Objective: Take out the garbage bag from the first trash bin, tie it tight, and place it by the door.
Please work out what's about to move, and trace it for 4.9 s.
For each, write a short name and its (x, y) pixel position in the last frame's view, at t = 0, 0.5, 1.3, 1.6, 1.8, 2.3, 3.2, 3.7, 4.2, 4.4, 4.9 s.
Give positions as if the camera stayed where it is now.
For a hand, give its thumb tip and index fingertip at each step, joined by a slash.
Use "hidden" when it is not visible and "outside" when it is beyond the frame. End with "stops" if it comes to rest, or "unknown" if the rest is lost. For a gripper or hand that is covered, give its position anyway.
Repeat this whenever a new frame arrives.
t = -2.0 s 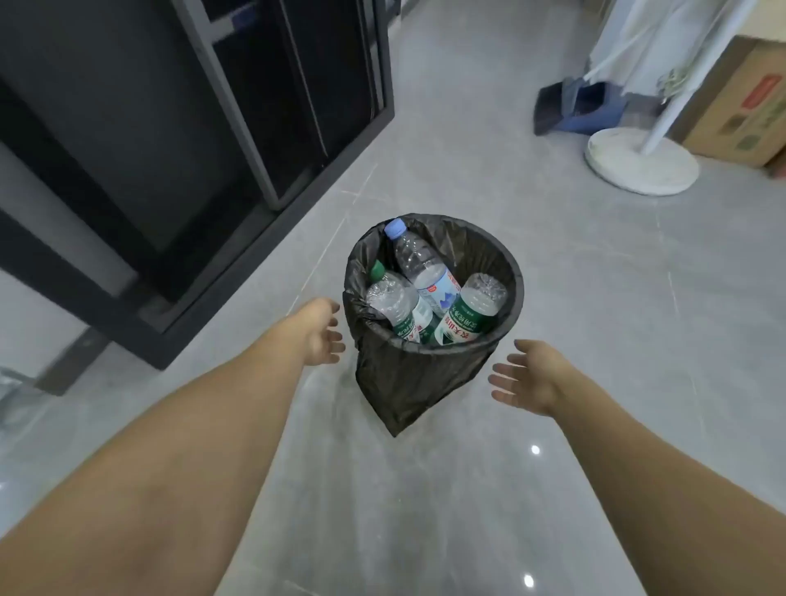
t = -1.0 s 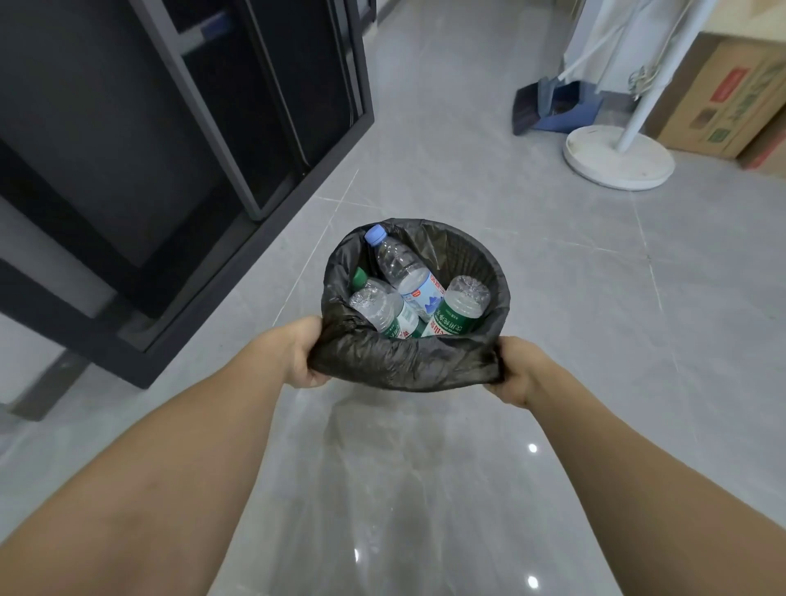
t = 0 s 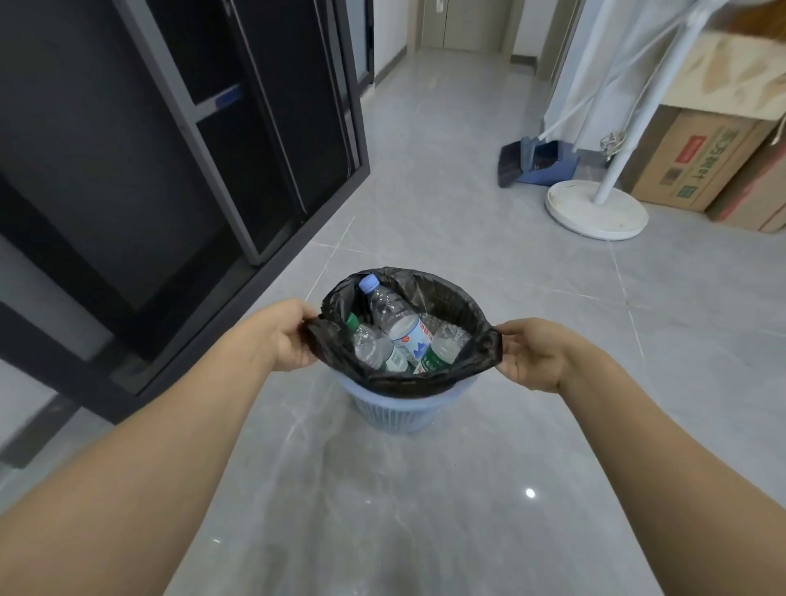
black garbage bag with plastic bottles: (405, 334) (404, 328) (395, 345) (394, 328) (403, 300) (659, 310) (703, 506) (678, 521) (690, 526) (699, 535) (707, 535)
left hand: (317, 329)/(328, 328) (335, 255)/(347, 260) (326, 320)/(297, 329) (329, 265)/(337, 279) (349, 198)/(357, 209) (640, 172)/(652, 199) (657, 472)/(638, 436) (525, 452)/(514, 453) (544, 465)/(566, 483) (578, 478)/(599, 485) (629, 451)/(628, 458)
right hand: (495, 333)/(481, 334) (500, 270)/(483, 271) (469, 339)/(512, 356) (469, 286)/(489, 298) (495, 227)/(514, 242) outside outside outside outside outside outside

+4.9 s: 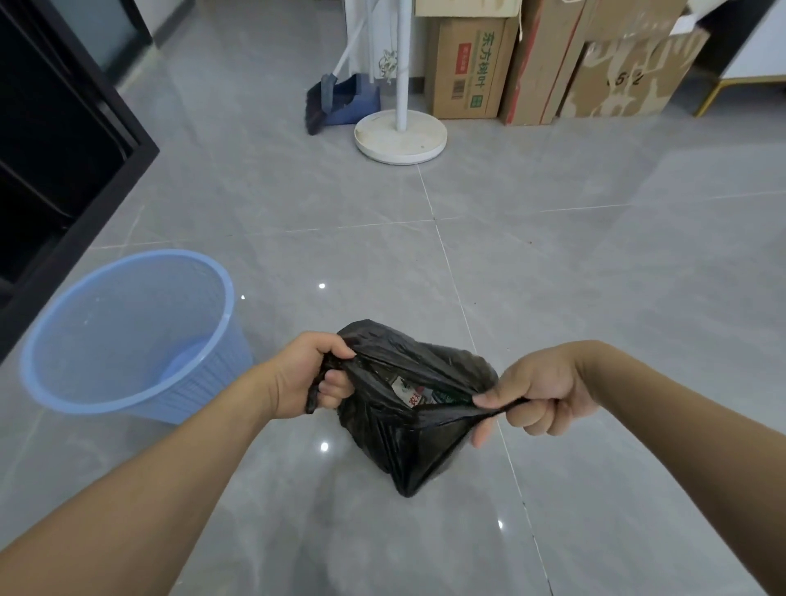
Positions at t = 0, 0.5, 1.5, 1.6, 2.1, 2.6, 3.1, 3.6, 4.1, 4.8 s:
black garbage bag with plastic bottles: (411, 406) (414, 409) (416, 403) (413, 402) (383, 423) (392, 425) (376, 396) (381, 414) (381, 401) (385, 407)
left hand: (353, 357)/(343, 365) (359, 378)/(374, 384) (320, 409)/(326, 409) (312, 401)/(316, 403) (356, 322)/(368, 320) (360, 331)/(367, 344) (355, 329)/(364, 343) (357, 326)/(374, 332) (359, 332)/(362, 349) (371, 374)/(369, 370)
right hand: (472, 404)/(480, 447) (468, 392)/(460, 396) (398, 345)/(392, 337) (386, 355)/(378, 349) (378, 345)/(365, 379) (380, 405)/(383, 398) (393, 385)/(410, 384) (383, 370)/(392, 370) (419, 378)/(406, 357) (398, 370)/(406, 379)

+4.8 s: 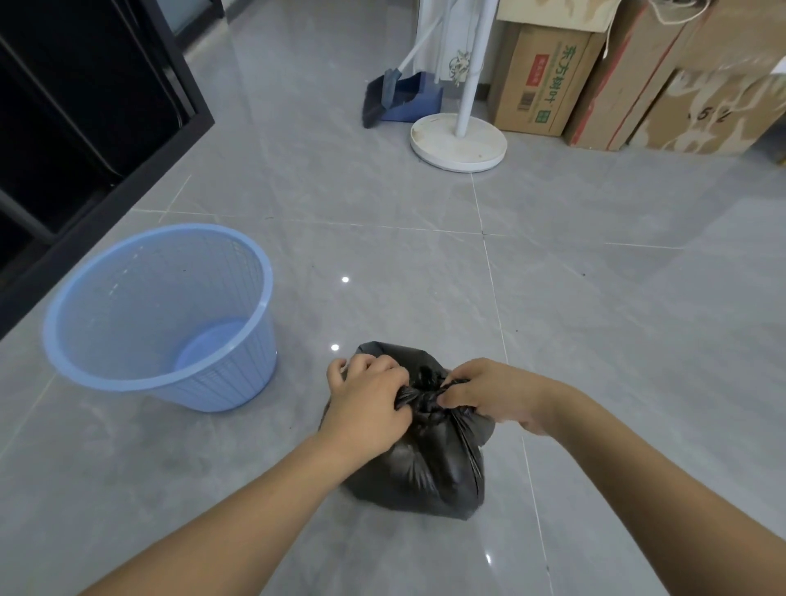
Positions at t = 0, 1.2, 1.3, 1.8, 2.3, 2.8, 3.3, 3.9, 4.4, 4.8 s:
black garbage bag with plastic bottles: (419, 439) (428, 413) (429, 410) (428, 411) (416, 410) (399, 417) (399, 414) (412, 396) (397, 424) (391, 440)
left hand: (406, 398)/(405, 393) (384, 383)/(400, 364) (382, 386)/(394, 366) (388, 398)/(374, 419) (367, 365)/(382, 373) (363, 394)/(369, 380) (359, 373)/(352, 374) (372, 390)/(373, 388) (372, 370)/(372, 371) (368, 371)/(379, 372)
right hand: (440, 401)/(447, 411) (464, 385)/(459, 398) (467, 387)/(448, 389) (491, 374)/(456, 370) (441, 368)/(468, 395) (425, 374)/(467, 402) (437, 378)/(462, 400) (442, 369)/(419, 367) (400, 388)/(406, 415) (405, 418)/(420, 422)

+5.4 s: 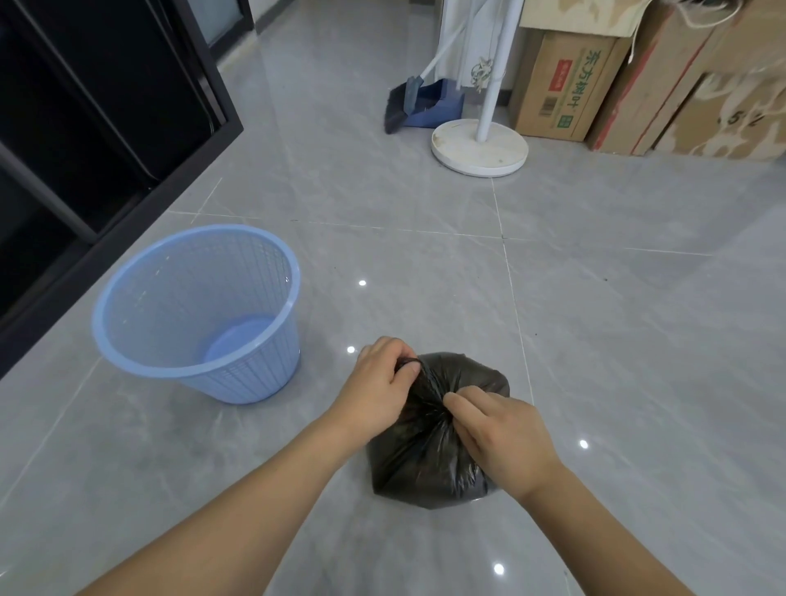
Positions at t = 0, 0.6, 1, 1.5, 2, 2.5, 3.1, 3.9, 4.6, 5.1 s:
black garbage bag with plastic bottles: (432, 434) (425, 449) (420, 447) (433, 453) (430, 454) (425, 455) (425, 459) (427, 457) (416, 427) outside
left hand: (414, 359)/(419, 363) (421, 370)/(424, 366) (373, 367)/(380, 361) (410, 401)/(412, 396) (385, 392)/(391, 368) (422, 409)/(416, 418) (405, 414)/(411, 419) (378, 410)/(370, 431) (391, 383)/(398, 380) outside
right hand: (463, 414)/(453, 408) (448, 396)/(440, 386) (440, 402)/(439, 402) (448, 393)/(445, 399) (455, 406)/(445, 388) (456, 405)/(435, 398) (461, 393)/(440, 382) (481, 395)/(458, 390) (441, 363)/(430, 363) outside

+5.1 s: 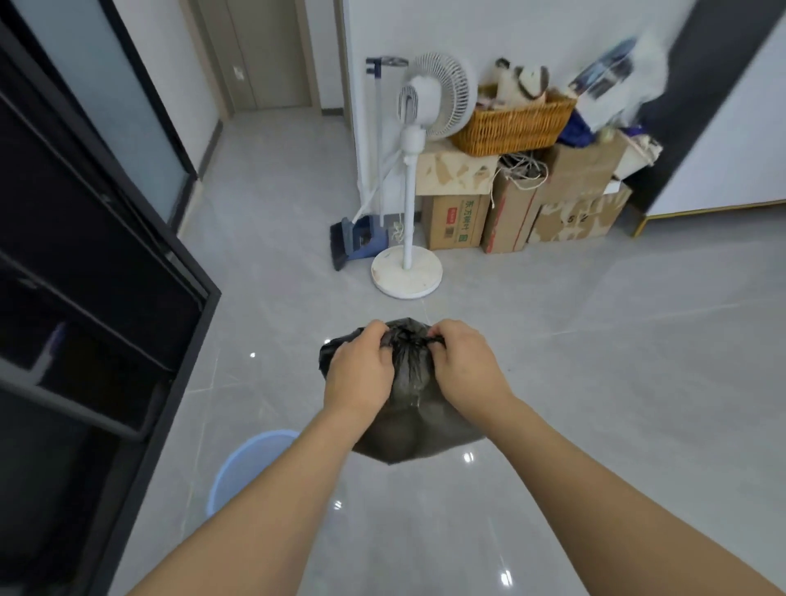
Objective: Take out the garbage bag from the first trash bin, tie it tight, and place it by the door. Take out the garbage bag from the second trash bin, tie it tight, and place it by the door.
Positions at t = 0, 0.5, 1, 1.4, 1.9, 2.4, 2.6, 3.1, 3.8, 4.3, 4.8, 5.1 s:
black garbage bag with plastic bottles: (410, 396) (666, 183) outside hidden outside outside outside outside outside outside outside outside
left hand: (379, 343)/(386, 344) outside unknown
right hand: (438, 339)/(428, 338) outside unknown

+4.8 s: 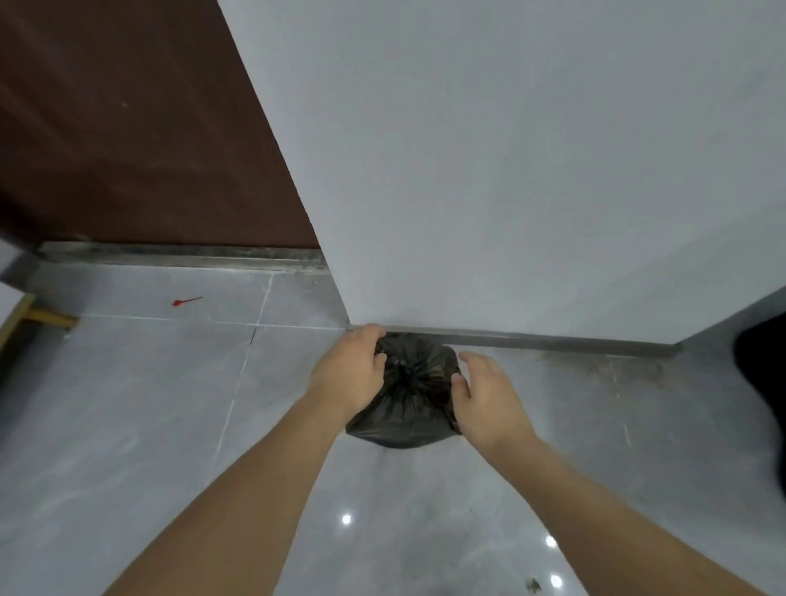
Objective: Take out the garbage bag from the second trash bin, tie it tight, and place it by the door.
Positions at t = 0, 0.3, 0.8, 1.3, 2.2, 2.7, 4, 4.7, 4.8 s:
left hand: (381, 351)/(383, 330) outside unknown
right hand: (458, 371)/(457, 354) (751, 16)/(696, 4) unknown

